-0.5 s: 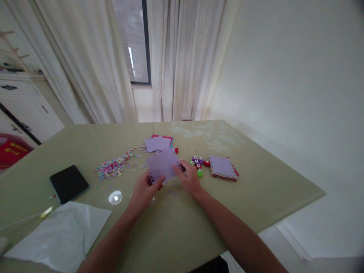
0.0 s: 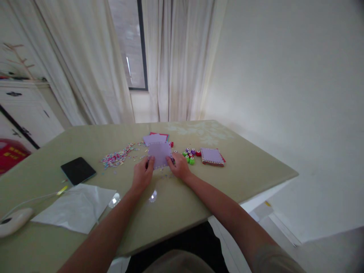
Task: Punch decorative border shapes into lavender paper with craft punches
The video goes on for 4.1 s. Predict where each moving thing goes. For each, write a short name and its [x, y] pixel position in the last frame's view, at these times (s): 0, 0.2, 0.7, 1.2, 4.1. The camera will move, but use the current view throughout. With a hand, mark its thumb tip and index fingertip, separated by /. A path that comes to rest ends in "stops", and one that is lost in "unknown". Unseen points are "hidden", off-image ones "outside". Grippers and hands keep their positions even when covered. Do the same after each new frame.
lavender paper with punched border: [160, 153] [158, 154] [160, 159] [166, 154] [168, 142]
left hand: [156, 158]/[155, 161] [158, 162]/[154, 156] [163, 174]/[161, 166] [160, 166]/[156, 158] [177, 145]/[178, 125]
right hand: [166, 157]/[169, 162] [164, 159]/[167, 162] [165, 165]/[167, 162] [176, 157]/[177, 152] [159, 120]/[161, 123]

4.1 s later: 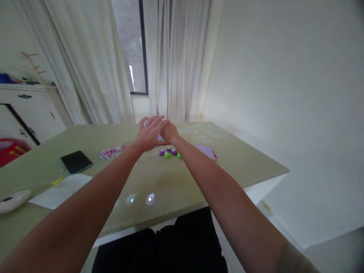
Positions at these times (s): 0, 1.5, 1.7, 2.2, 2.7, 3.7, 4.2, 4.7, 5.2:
lavender paper with punched border: [160, 136] [145, 94] [139, 96] [142, 95] [142, 95] [142, 94] [144, 96] stops
purple craft punch: hidden [153, 103] [157, 99] [161, 97] [159, 94] stops
left hand: [168, 140]/[169, 121] [146, 104]/[145, 106] [149, 105]/[147, 108] [153, 105]/[151, 107] [154, 107]/[153, 108] [155, 108]/[154, 110] stops
right hand: [152, 115]/[155, 119] [154, 121]/[158, 115] [156, 116]/[159, 112] [157, 110]/[158, 109] [156, 109]/[157, 109] [155, 110]/[159, 109] [154, 110]/[158, 109] [154, 110]/[158, 110] [159, 107]/[161, 111]

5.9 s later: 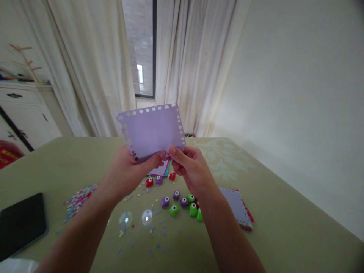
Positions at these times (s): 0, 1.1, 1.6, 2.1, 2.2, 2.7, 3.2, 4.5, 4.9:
lavender paper with punched border: [154, 132] [136, 127] [147, 129] [158, 131] [160, 132] [166, 142] [158, 131] [136, 120] [137, 122]
red craft punch: [149, 182] [149, 182] [144, 186] [149, 154] [153, 153] [157, 153] [154, 153] [167, 147] [162, 151]
left hand: [164, 155]/[164, 157] [143, 137]/[143, 143] unknown
right hand: [167, 147]/[169, 161] [142, 205]/[142, 202] [150, 183]/[147, 183] [152, 158]/[157, 152] [155, 156]/[161, 152] [156, 156]/[163, 150] [159, 153]/[162, 152] [163, 150]/[170, 139] [158, 155]/[167, 146]

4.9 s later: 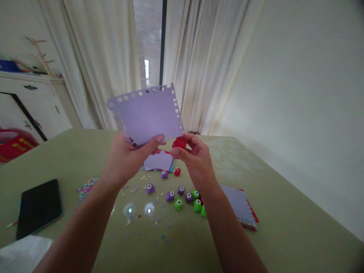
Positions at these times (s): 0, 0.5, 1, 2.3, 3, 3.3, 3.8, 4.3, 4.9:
lavender paper with punched border: [149, 115] [154, 117] [150, 117] [151, 119] [155, 121] [156, 121] [156, 121] [163, 119] [159, 122]
red craft punch: [179, 144] [178, 144] [176, 146] [179, 144] [179, 144] [178, 144] [182, 142] [176, 151] [178, 147]
left hand: [162, 137]/[158, 145] [164, 139]/[160, 147] [163, 141]/[160, 143] [165, 143]/[162, 144] [168, 144]/[166, 144] [169, 144]/[166, 145] [169, 145]/[166, 147] [163, 142]/[157, 150] [164, 145]/[160, 149]
right hand: [169, 149]/[177, 141] [171, 146]/[173, 145] [177, 140]/[176, 146] [181, 136]/[177, 145] [178, 138]/[179, 147] [176, 138]/[178, 147] [172, 139]/[178, 148] [167, 159]/[170, 148] [172, 149]/[172, 147]

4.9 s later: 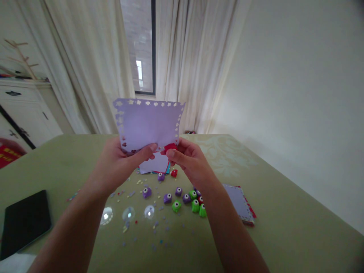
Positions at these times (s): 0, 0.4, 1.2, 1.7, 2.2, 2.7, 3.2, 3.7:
left hand: [156, 147]/[152, 152] [161, 150]/[157, 151] [152, 139]/[147, 149] [153, 143]/[148, 153] [150, 143]/[147, 152] [147, 140]/[143, 149] [150, 144]/[146, 152] [152, 144]/[148, 153]
right hand: [164, 151]/[165, 149] [168, 145]/[168, 153] [161, 152]/[163, 151] [167, 145]/[169, 152] [164, 146]/[165, 154] [162, 147]/[164, 150] [167, 141]/[167, 153] [179, 133]/[173, 155]

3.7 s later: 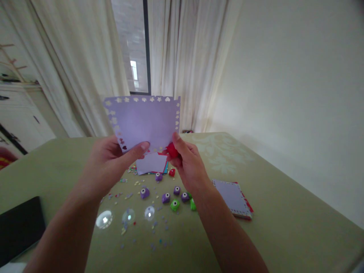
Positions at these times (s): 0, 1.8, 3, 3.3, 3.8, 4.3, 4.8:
lavender paper with punched border: [146, 124] [123, 125] [135, 199] [137, 211] stops
red craft punch: [172, 150] [162, 153] [160, 172] [144, 195] [152, 234] [153, 231] [155, 225]
left hand: [147, 145]/[143, 153] [138, 135]/[136, 129] unknown
right hand: [173, 132]/[169, 155] [152, 163]/[154, 155] [164, 174]/[145, 166] [152, 194]/[137, 191] [158, 230]/[154, 223] [151, 247]/[151, 224] [153, 242]/[155, 218]

